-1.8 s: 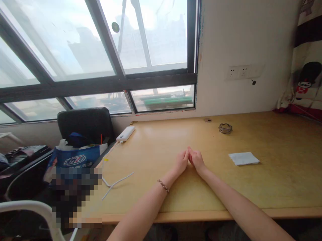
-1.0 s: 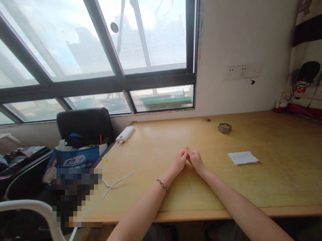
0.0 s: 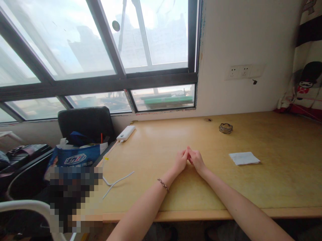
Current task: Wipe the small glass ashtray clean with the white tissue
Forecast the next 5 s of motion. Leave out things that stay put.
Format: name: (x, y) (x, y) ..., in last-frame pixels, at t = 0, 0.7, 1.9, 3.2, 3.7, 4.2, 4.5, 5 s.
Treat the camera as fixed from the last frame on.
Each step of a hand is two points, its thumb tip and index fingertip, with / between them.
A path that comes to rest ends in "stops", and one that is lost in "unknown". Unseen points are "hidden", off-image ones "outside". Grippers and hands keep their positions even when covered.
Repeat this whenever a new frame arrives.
small glass ashtray: (226, 129) (226, 129) (226, 129) (210, 124) (150, 132) stops
white tissue: (245, 159) (245, 159) hidden (180, 151) stops
left hand: (189, 149)/(190, 159) (189, 151)/(189, 152) (211, 135)/(213, 136) (211, 130)/(209, 129) (153, 136)/(154, 134) (153, 137)/(153, 135) (153, 137)/(153, 134) (182, 156)/(184, 151)
right hand: (188, 148)/(190, 160) (207, 140)/(214, 137) unknown

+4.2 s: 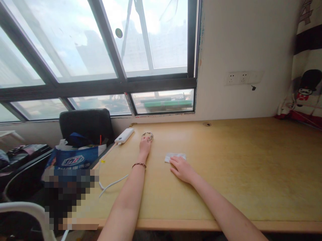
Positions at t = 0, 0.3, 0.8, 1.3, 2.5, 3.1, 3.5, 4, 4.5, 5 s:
white tissue: (175, 157) (175, 157) (177, 159) (145, 166) (138, 165) (138, 165) (138, 165) (138, 165) (138, 165) (188, 157)
left hand: (151, 141)/(151, 139) (151, 141)/(151, 138) (178, 162)/(180, 157) (153, 179)/(154, 170) (196, 154)/(201, 159) (195, 155)/(197, 160) (193, 155)/(192, 162) (192, 156)/(192, 161) (167, 149)/(157, 145) (188, 160)/(189, 155)
right hand: (172, 170)/(169, 162) (172, 170)/(169, 162) (188, 154)/(183, 149) (195, 154)/(191, 153) (190, 161)/(192, 162) (188, 161)/(190, 162) (187, 164)/(188, 164) (191, 161)/(190, 162) (200, 159)/(199, 158) (199, 157)/(198, 158)

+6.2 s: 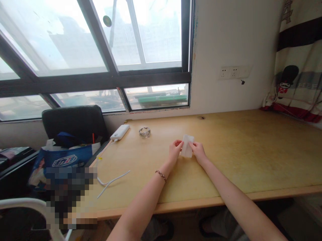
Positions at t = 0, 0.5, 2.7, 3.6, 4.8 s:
small glass ashtray: (145, 133) (145, 133) (191, 139) (182, 140) (187, 143)
white tissue: (187, 146) (187, 145) (195, 139) (186, 148) (192, 142)
left hand: (184, 143)/(184, 144) (180, 140)/(182, 142) (191, 148)/(188, 139) (187, 146)/(181, 144) (190, 150)/(187, 146)
right hand: (189, 142)/(187, 145) (194, 140)/(191, 139) (194, 138)/(192, 135) (189, 142)/(187, 144) (192, 142)/(192, 145)

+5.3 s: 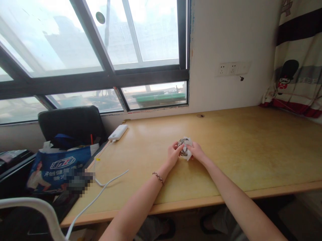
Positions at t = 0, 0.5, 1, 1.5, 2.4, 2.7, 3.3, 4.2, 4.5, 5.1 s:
left hand: (183, 145)/(183, 148) (185, 145)/(188, 143) (177, 140)/(186, 145) (187, 147)/(189, 139) (180, 141)/(186, 141) (179, 141)/(186, 142) (185, 144)/(190, 142) (182, 142)/(188, 146) (179, 141)/(187, 148) (183, 143)/(189, 143)
right hand: (186, 145)/(184, 146) (188, 142)/(188, 151) (187, 144)/(186, 144) (190, 139)/(187, 144) (189, 142)/(191, 145) (190, 141)/(192, 147) (192, 139)/(191, 148) (189, 143)/(190, 143) (188, 143)/(189, 142) (192, 140)/(191, 145)

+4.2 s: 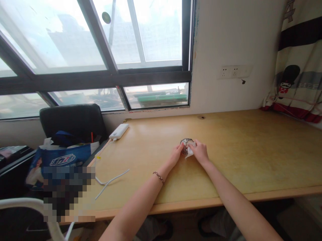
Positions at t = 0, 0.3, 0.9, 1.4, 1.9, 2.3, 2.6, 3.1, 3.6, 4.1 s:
left hand: (183, 143)/(189, 146) (180, 142)/(188, 149) (185, 144)/(190, 144) (183, 143)/(190, 146) (182, 143)/(189, 147) (188, 146)/(191, 144) (183, 142)/(189, 144) (187, 146)/(190, 142) (185, 145)/(187, 147) (188, 148)/(189, 148)
right hand: (190, 144)/(191, 144) (189, 144)/(189, 142) (193, 141)/(192, 146) (190, 144)/(192, 140) (192, 141)/(191, 145) (192, 143)/(194, 139) (192, 142)/(195, 136) (193, 142)/(192, 143) (190, 146)/(191, 139) (190, 146)/(188, 145)

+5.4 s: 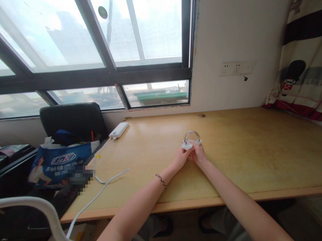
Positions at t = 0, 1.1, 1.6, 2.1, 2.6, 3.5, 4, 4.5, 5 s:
white tissue: (188, 145) (175, 142) (182, 139) (187, 141) (185, 143) (186, 143) (185, 140) (182, 141) (178, 137)
left hand: (192, 148)/(192, 155) (174, 142)/(173, 142) (182, 142)/(182, 140) (189, 148)/(189, 147) (191, 148)/(192, 153) (193, 150)/(195, 148) (180, 140)/(184, 141) (180, 139)/(180, 140) (181, 140)/(182, 135)
right hand: (190, 142)/(188, 141) (195, 138)/(192, 142) (193, 139)/(190, 142) (192, 139)/(191, 143) (192, 139)/(190, 144) (193, 139)/(192, 141) (185, 146)/(188, 134) (187, 146)/(193, 131) (189, 145)/(192, 133)

